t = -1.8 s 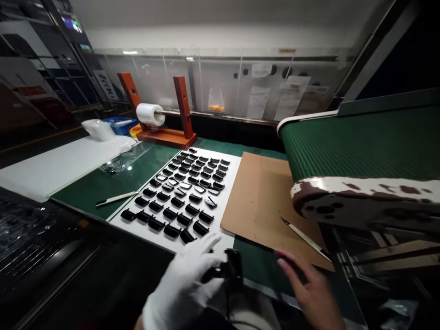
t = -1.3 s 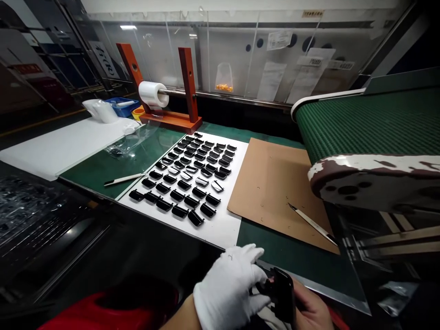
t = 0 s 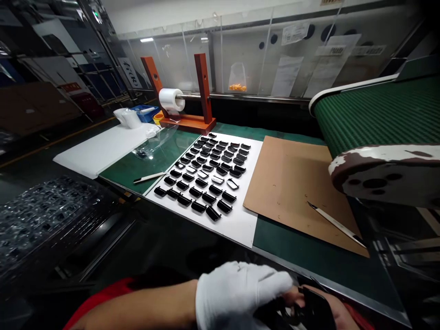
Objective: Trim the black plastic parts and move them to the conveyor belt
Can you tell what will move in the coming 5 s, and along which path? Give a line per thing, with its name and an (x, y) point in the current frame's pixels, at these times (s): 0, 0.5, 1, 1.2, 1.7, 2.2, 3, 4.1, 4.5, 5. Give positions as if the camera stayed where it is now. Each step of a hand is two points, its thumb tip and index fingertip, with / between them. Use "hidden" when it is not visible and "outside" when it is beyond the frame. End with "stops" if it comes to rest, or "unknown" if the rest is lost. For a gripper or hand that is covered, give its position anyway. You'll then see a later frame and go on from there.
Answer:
glossy black plastic part: (269, 313) (269, 299) (269, 286) (263, 280) (265, 217) (259, 198) stops
glossy black plastic part: (318, 310) (316, 299) (315, 291) (293, 290) (332, 294) (313, 277) (293, 275) hidden hidden (291, 262)
black plastic sprue: (294, 312) (292, 298) (291, 287) (277, 283) (310, 301) (341, 294) hidden hidden hidden hidden

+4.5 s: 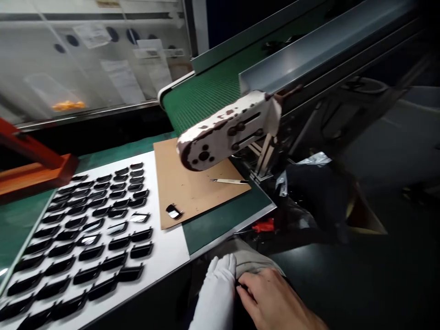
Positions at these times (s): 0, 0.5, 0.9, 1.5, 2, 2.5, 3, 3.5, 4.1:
glossy black plastic part: hidden (202, 262) (185, 278) (200, 278) (212, 289) (214, 289) (213, 284) (206, 279) (209, 283)
white-handled trimming knife: (229, 182) (229, 182) (227, 186) (226, 256) (231, 257) (236, 259) (241, 260) (230, 272) (237, 273)
left hand: (224, 280)/(235, 258) (218, 267)/(196, 233) (209, 281)/(178, 245) (226, 291)/(190, 239) (238, 307)/(199, 244) (238, 302)/(202, 245) (236, 298)/(202, 244) (228, 288)/(194, 239) (223, 287)/(193, 239)
right hand: (243, 281)/(245, 293) (240, 188)/(237, 178) (227, 188)/(227, 186) (217, 307)/(225, 267) outside/(226, 278) outside/(228, 270) outside/(236, 275) (214, 314)/(224, 282) (229, 287)/(232, 283)

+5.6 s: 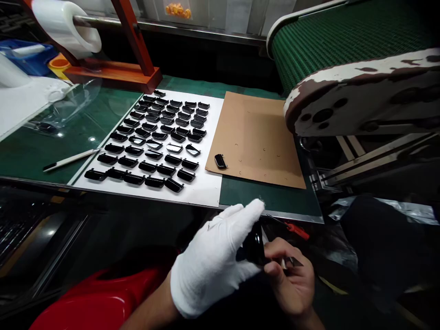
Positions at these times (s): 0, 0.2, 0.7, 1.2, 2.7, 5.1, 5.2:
glossy black plastic part: (221, 161) (221, 161) (221, 161) (221, 161) (221, 161) (223, 164) (229, 176)
glossy black plastic part: (254, 243) (255, 245) (257, 246) (258, 249) (248, 238) (245, 167) (245, 167)
white-handled trimming knife: (279, 258) (283, 263) (282, 253) (278, 240) (273, 236) hidden (280, 237)
left hand: (256, 255)/(261, 205) (259, 259)/(261, 207) (268, 267)/(261, 207) (271, 274)/(262, 210) (261, 256)/(248, 205) (230, 177)/(229, 148) (235, 189)/(230, 152)
right hand: (266, 266)/(263, 270) (266, 271)/(264, 270) (269, 317)/(262, 253) (252, 298)/(266, 239) (247, 278)/(258, 241) unknown

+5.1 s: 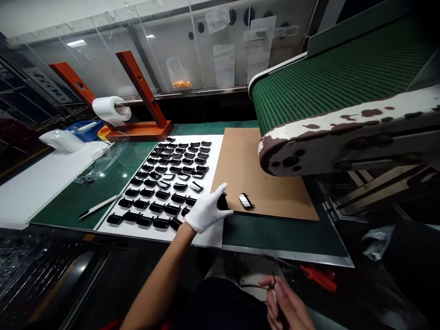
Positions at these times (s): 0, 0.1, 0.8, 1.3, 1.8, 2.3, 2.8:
glossy black plastic part: (223, 202) (226, 217) (223, 296) outside outside (239, 327) (237, 326)
white-handled trimming knife: hidden (285, 294) (272, 292) (288, 294) (306, 296) (299, 293) hidden
left hand: (231, 214)/(227, 185) (235, 229)/(226, 192) (252, 291)/(245, 242) outside/(258, 256) outside/(262, 255) outside/(260, 255) outside/(257, 248)

